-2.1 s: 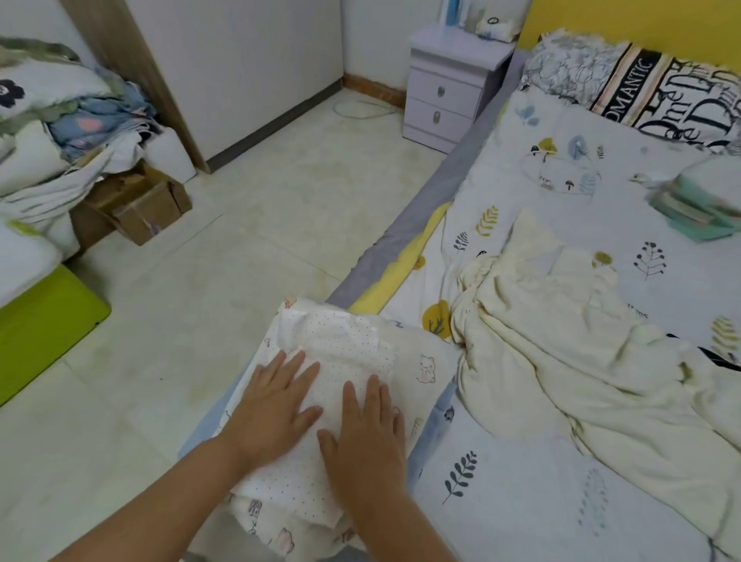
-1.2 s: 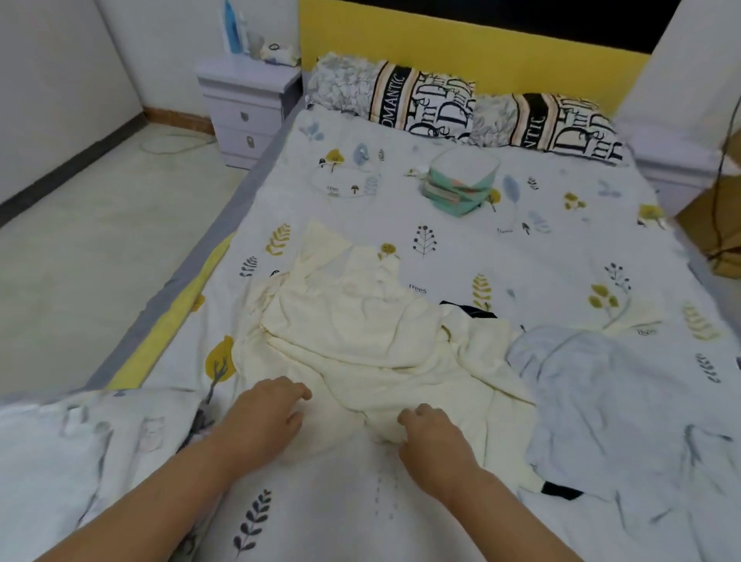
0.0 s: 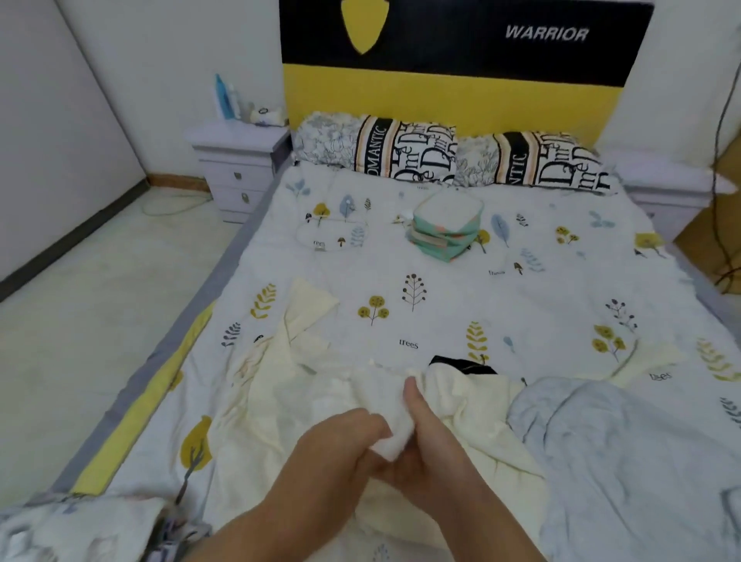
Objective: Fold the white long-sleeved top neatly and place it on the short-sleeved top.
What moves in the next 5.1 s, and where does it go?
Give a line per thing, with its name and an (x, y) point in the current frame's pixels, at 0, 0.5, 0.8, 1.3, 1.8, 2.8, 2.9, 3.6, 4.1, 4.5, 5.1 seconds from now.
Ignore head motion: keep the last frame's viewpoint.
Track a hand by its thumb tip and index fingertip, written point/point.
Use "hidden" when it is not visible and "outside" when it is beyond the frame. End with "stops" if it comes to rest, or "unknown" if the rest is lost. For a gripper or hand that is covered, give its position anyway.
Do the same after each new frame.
white long-sleeved buttoned top: (365, 411) outside hidden hidden hidden hidden hidden hidden hidden hidden outside
left hand: (385, 446)/(391, 453) (359, 385)/(360, 326) unknown
right hand: (391, 388)/(362, 411) (554, 501)/(496, 431) unknown

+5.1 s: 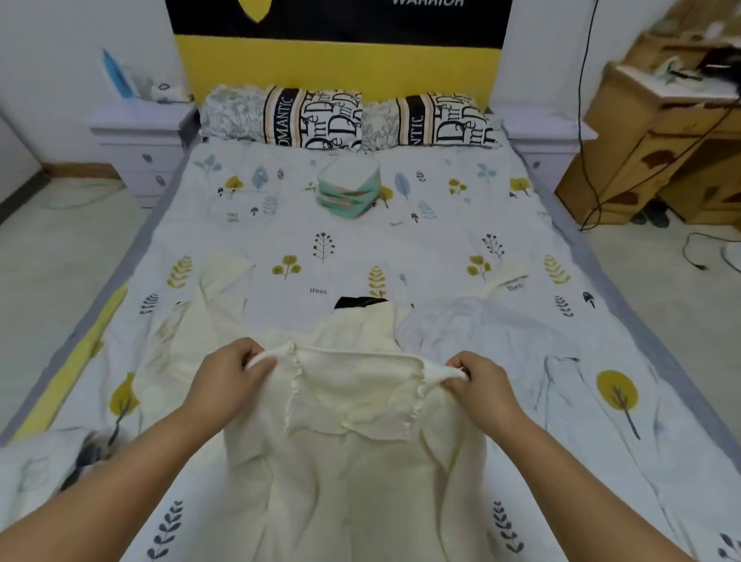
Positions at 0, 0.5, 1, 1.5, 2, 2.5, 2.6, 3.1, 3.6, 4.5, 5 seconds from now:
white long-sleeved buttoned top: (353, 469) (350, 427) (352, 435) (353, 446) (351, 460) (353, 466) (350, 467) (348, 464) (350, 458) (367, 456) (377, 445)
left hand: (270, 354)/(262, 367) (294, 312)/(288, 314) (262, 346)/(256, 335) (315, 389)/(307, 360) (326, 484)/(310, 481) (357, 525)/(358, 489) (368, 502)/(374, 493) (343, 480)/(352, 490) (343, 479)/(349, 473) (397, 367)/(397, 365) (421, 329)/(412, 332)
right hand: (447, 376)/(445, 379) (412, 317)/(417, 322) (440, 352)/(441, 347) (401, 404)/(405, 373) (450, 506)/(474, 491) (461, 521)/(463, 519) (442, 513)/(442, 511) (365, 517)/(377, 495) (340, 494)/(343, 494) (418, 406)/(437, 396) (464, 386)/(463, 402)

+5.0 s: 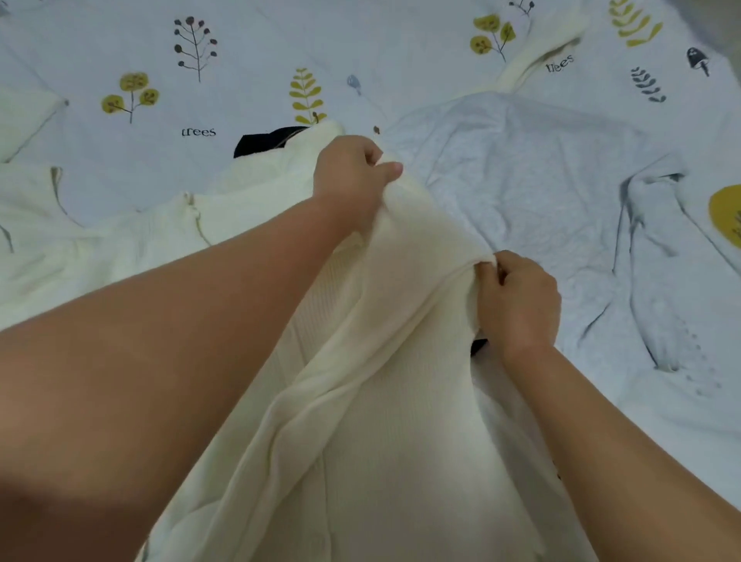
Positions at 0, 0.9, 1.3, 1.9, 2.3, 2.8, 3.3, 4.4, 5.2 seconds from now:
white long-sleeved buttoned top: (342, 388) (296, 395) (289, 421) (289, 441) (287, 433) (294, 426) (177, 555) (299, 411) (317, 404)
left hand: (397, 163)/(379, 170) (273, 412)/(262, 432) (294, 462)/(300, 481) (282, 516)/(294, 506) (243, 541)/(211, 487) (79, 554)/(55, 557) outside (90, 251)/(104, 235) (330, 446)/(329, 380)
right hand: (489, 259)/(489, 288) (328, 407)/(344, 445) (315, 461)/(303, 472) (295, 536)/(313, 491) (294, 538)/(336, 459) (244, 557)/(272, 474) outside (445, 469)/(445, 426) (399, 471)/(432, 406)

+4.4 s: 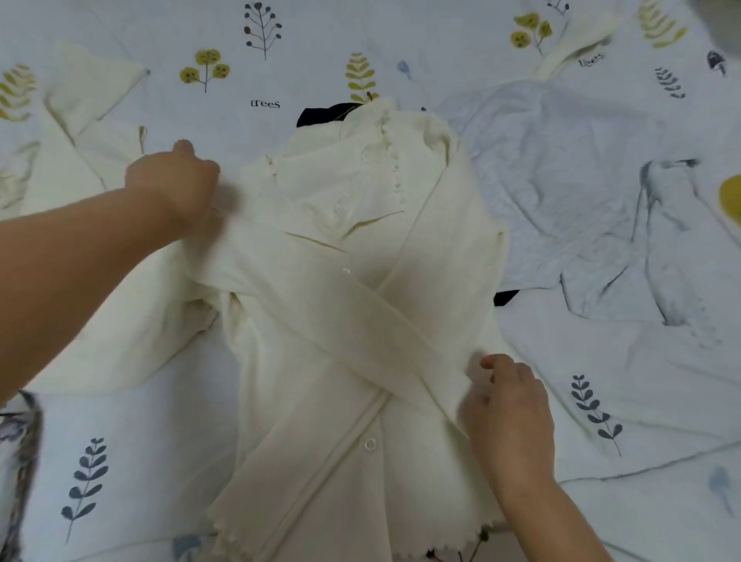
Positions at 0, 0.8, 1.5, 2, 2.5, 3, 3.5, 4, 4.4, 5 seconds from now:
white long-sleeved buttoned top: (359, 336) (373, 332) (360, 346) (363, 350) (363, 292) (363, 265) (347, 236) (341, 224) (341, 232) (337, 269)
left hand: (192, 191)/(199, 180) (384, 366)/(381, 317) outside/(302, 453) (239, 512)/(273, 488) (241, 277)/(241, 295) (220, 237)/(233, 232) (229, 185)/(205, 202) (195, 181)/(159, 165) (288, 251)/(260, 214) (243, 374)/(274, 315)
right hand: (482, 389)/(481, 358) (445, 386)/(471, 339) (538, 545)/(496, 437) (536, 439)/(497, 415) (501, 281)/(491, 282) (503, 244)/(492, 247) (445, 189)/(474, 181) (441, 162)/(479, 118) (385, 245)/(395, 196) (454, 312)/(405, 263)

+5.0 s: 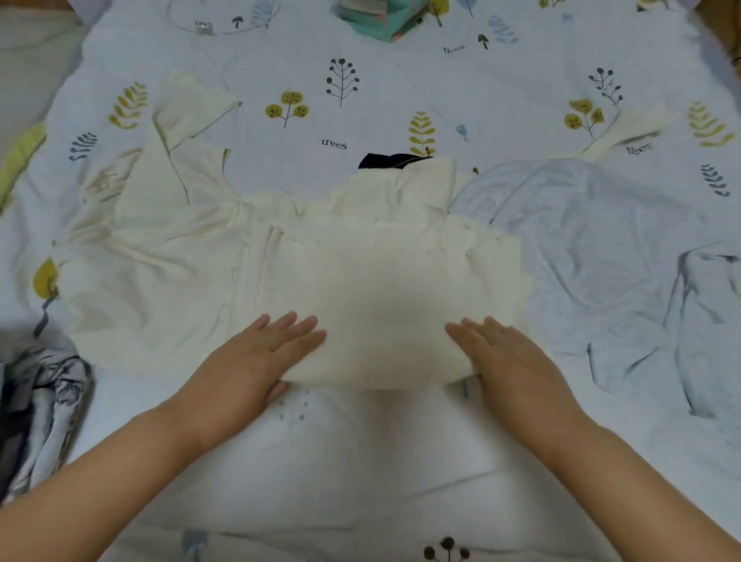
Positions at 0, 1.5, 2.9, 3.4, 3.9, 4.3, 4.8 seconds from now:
white long-sleeved buttoned top: (382, 301) (367, 435) (282, 441) (280, 453) (291, 449) (217, 518) hidden
left hand: (280, 382)/(319, 333) (314, 409)/(290, 361) (263, 423)/(262, 400) (264, 466)/(217, 414) (269, 454)/(239, 385) (192, 498)/(153, 414) unknown
right hand: (483, 361)/(444, 307) (408, 417)/(428, 368) (230, 513)/(226, 472) (291, 468)/(340, 414) (311, 462)/(345, 396) (255, 522)/(279, 435) unknown

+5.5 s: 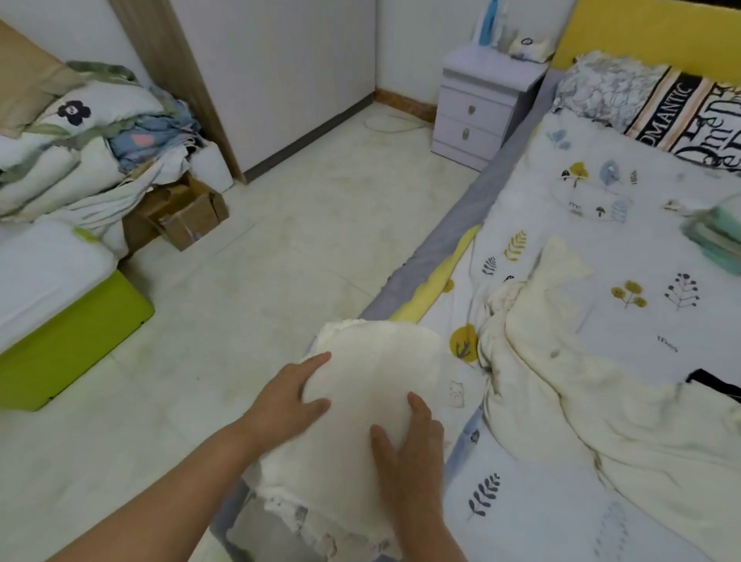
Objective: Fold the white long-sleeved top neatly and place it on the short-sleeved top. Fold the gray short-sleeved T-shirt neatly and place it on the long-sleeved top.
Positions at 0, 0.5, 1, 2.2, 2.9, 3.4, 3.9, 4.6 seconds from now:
left hand: (331, 397)/(329, 346) (341, 429)/(318, 370) (357, 410)/(359, 370) (724, 547)/(717, 526) outside outside unknown
right hand: (376, 420)/(410, 386) (343, 488)/(392, 434) (399, 450)/(413, 412) outside outside outside unknown

